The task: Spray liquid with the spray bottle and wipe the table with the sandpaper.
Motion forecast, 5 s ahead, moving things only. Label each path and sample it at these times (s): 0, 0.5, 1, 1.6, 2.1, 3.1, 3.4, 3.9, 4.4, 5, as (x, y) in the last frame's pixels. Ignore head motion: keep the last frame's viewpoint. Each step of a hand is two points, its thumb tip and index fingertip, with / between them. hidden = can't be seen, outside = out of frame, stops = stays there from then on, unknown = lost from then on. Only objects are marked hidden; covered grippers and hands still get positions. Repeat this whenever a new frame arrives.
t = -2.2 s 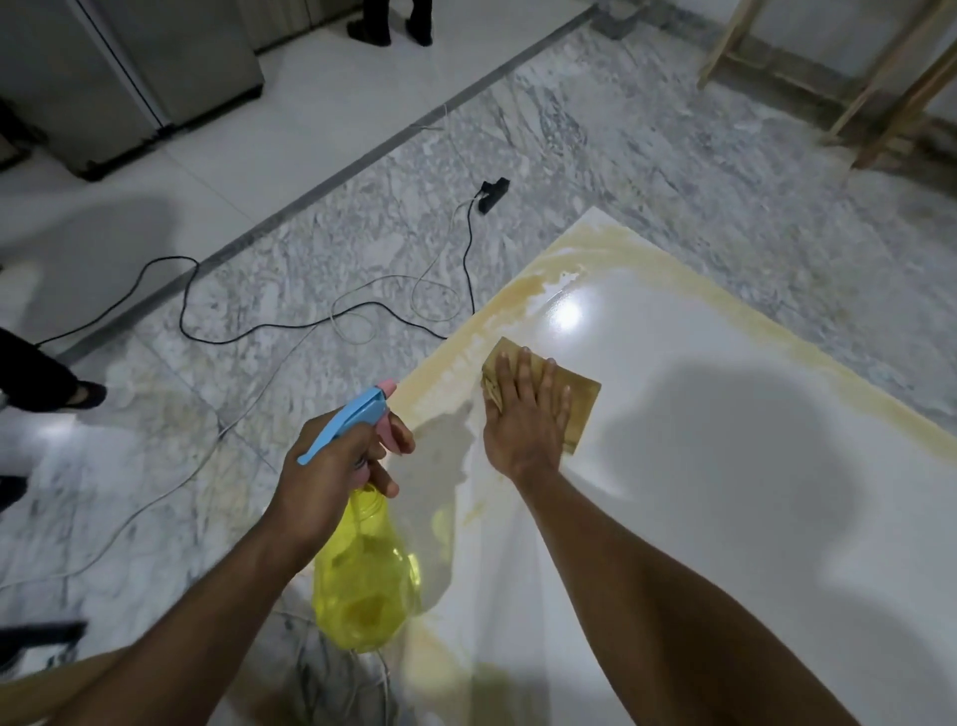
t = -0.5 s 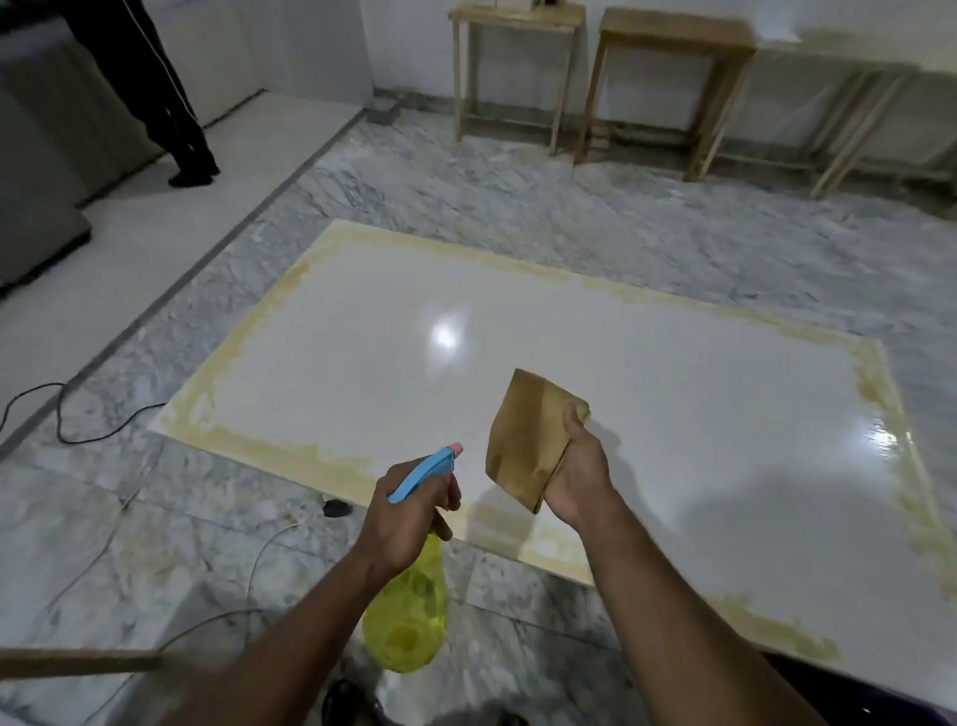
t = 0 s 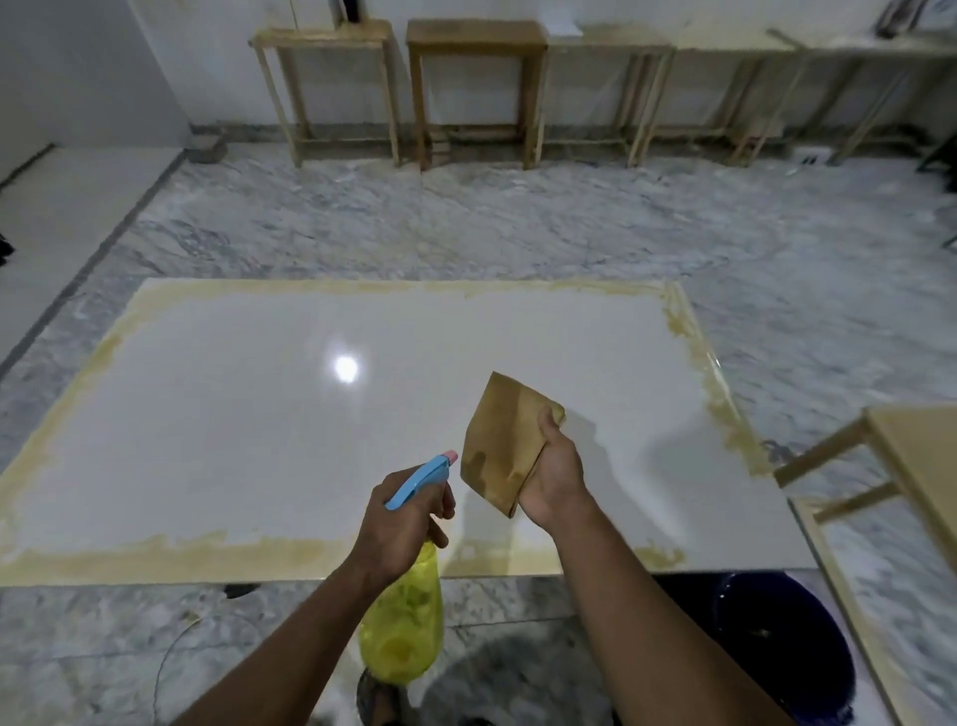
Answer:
yellow spray bottle with blue and pink trigger: (407, 587) (472, 449) (548, 356) (616, 318) (616, 321) (656, 382) (663, 424) (634, 474) (556, 499) (500, 420)
folded brown sandpaper: (508, 442) (579, 393) (676, 350) (718, 292) (673, 291) (725, 410) (750, 468) (797, 564) (722, 538) (604, 382)
left hand: (437, 489)/(455, 507) (500, 393)/(519, 389) (576, 315)/(578, 332) (629, 292)/(633, 301) (626, 295)/(631, 301) (679, 354)/(689, 363) (692, 394)/(695, 409) (671, 443)/(677, 458) (597, 464)/(606, 480) (532, 378)/(547, 386)
right hand: (541, 409)/(505, 420) (619, 378)/(587, 375) (699, 336)/(682, 336) (721, 274)/(712, 292) (661, 298)/(654, 284) (712, 434)/(702, 403) (736, 491)/(726, 457) (788, 572)/(778, 554) (765, 542)/(726, 529) (642, 372)/(611, 373)

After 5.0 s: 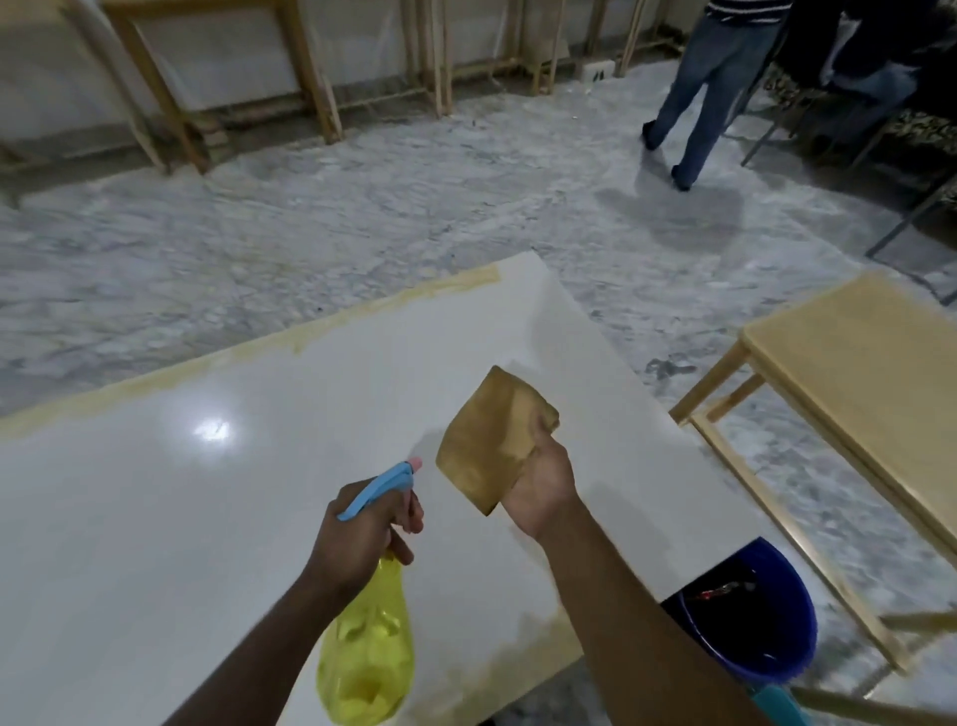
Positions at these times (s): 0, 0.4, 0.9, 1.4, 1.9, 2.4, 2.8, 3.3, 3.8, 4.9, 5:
yellow spray bottle with blue and pink trigger: (372, 603) (383, 437) (382, 371) (345, 367) (133, 446) outside outside outside outside outside outside
folded brown sandpaper: (493, 437) (471, 363) (549, 225) (488, 278) (347, 326) (154, 390) outside outside outside outside outside
left hand: (399, 502)/(422, 512) (393, 375)/(412, 385) (383, 325)/(399, 325) (348, 328)/(361, 326) (127, 398)/(156, 398) outside outside outside outside outside outside
right hand: (533, 412)/(497, 418) (491, 336)/(472, 347) (543, 232)/(550, 242) (455, 276)/(472, 262) (312, 332)/(322, 306) (107, 405)/(123, 370) outside outside outside outside outside

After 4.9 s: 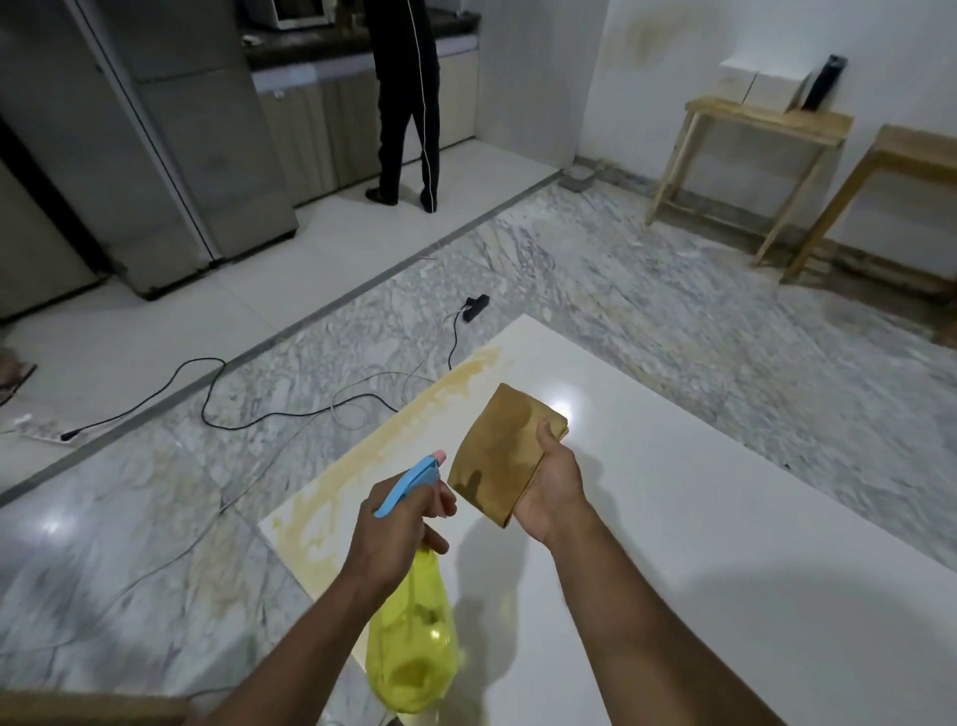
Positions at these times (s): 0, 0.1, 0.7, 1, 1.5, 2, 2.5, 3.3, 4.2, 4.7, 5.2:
yellow spray bottle with blue and pink trigger: (414, 593) (406, 557) (373, 415) (351, 432) (325, 492) (231, 622) (122, 712) outside outside outside outside
folded brown sandpaper: (505, 452) (502, 442) (531, 297) (509, 343) (455, 392) (378, 454) (262, 549) (360, 590) (516, 640) (499, 599) (389, 531)
left hand: (429, 500)/(454, 503) (421, 471)/(446, 473) (381, 374)/(396, 377) (355, 390)/(368, 396) (321, 445)/(339, 445) (214, 562)/(243, 549) (109, 633)/(149, 617) (246, 725)/(279, 724) outside outside (249, 676)/(284, 652)
right hand: (545, 424)/(506, 435) (530, 412)/(499, 424) (531, 291)/(534, 300) (486, 336)/(499, 328) (426, 401)/(433, 372) (343, 470)/(348, 434) (215, 579)/(225, 531) (374, 553)/(356, 570) (555, 612)/(514, 612) (530, 577)/(496, 572) (404, 503)/(391, 514)

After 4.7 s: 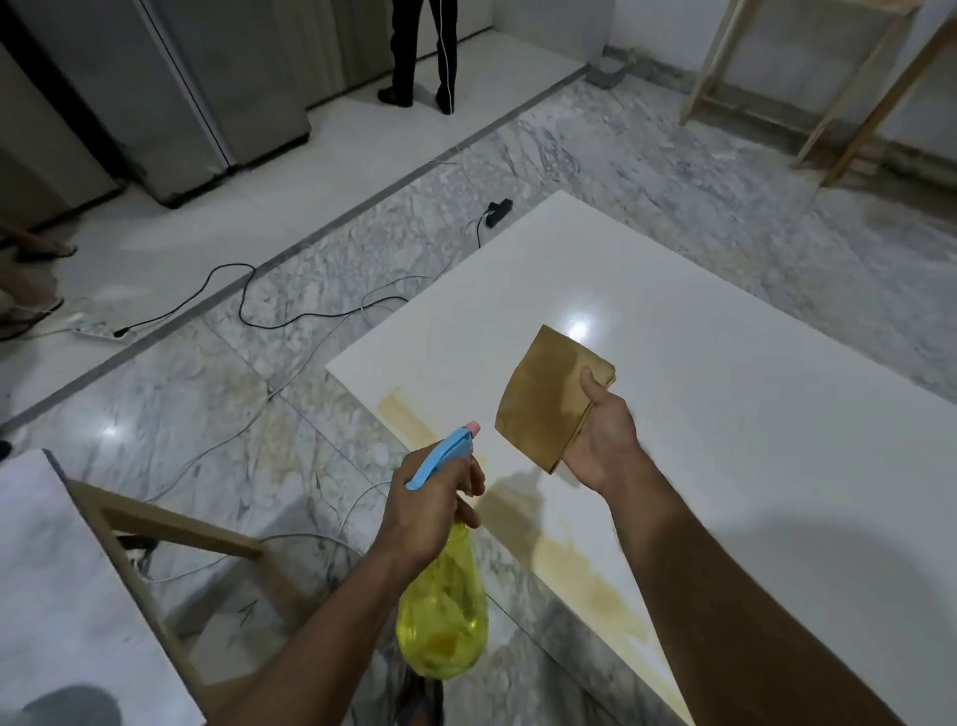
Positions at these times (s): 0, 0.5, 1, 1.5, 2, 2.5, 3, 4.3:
yellow spray bottle with blue and pink trigger: (444, 564) (353, 509) (278, 487) (286, 495) (356, 525) (465, 625) outside outside
folded brown sandpaper: (552, 395) (448, 355) (364, 350) (381, 393) (444, 450) (531, 528) (634, 625) outside
left hand: (462, 477)/(484, 479) (350, 436)/(375, 422) (269, 433)/(289, 431) (279, 439)/(300, 438) (349, 457)/(373, 458) (460, 541)/(484, 546) (614, 652)/(633, 666) outside
right hand: (581, 373)/(548, 377) (462, 326)/(448, 343) (335, 363)/(330, 339) (371, 430)/(346, 398) (433, 493)/(403, 462) (513, 576)/(480, 541) (611, 676)/(584, 632) outside

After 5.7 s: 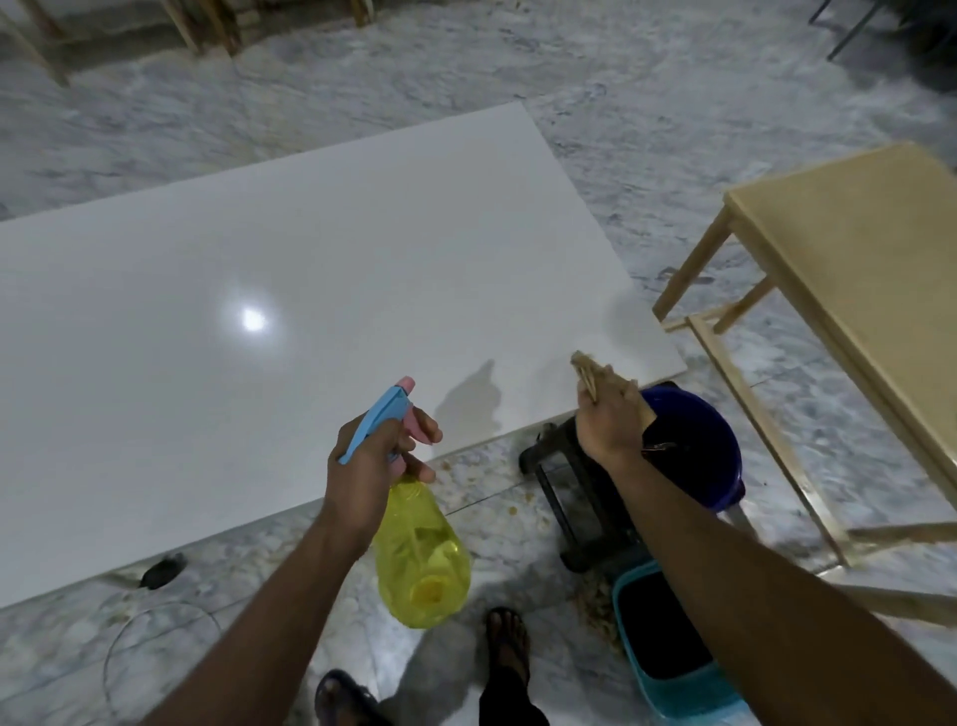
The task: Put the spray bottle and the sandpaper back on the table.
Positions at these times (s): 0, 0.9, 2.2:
yellow spray bottle with blue and pink trigger: (413, 515) (106, 589) (596, 306)
folded brown sandpaper: (610, 389) (324, 482) (628, 341)
left hand: (399, 441)/(423, 444) (64, 510)/(118, 482) (612, 267)/(592, 256)
right hand: (584, 381)/(594, 373) (331, 437)/(336, 453) (631, 333)/(656, 312)

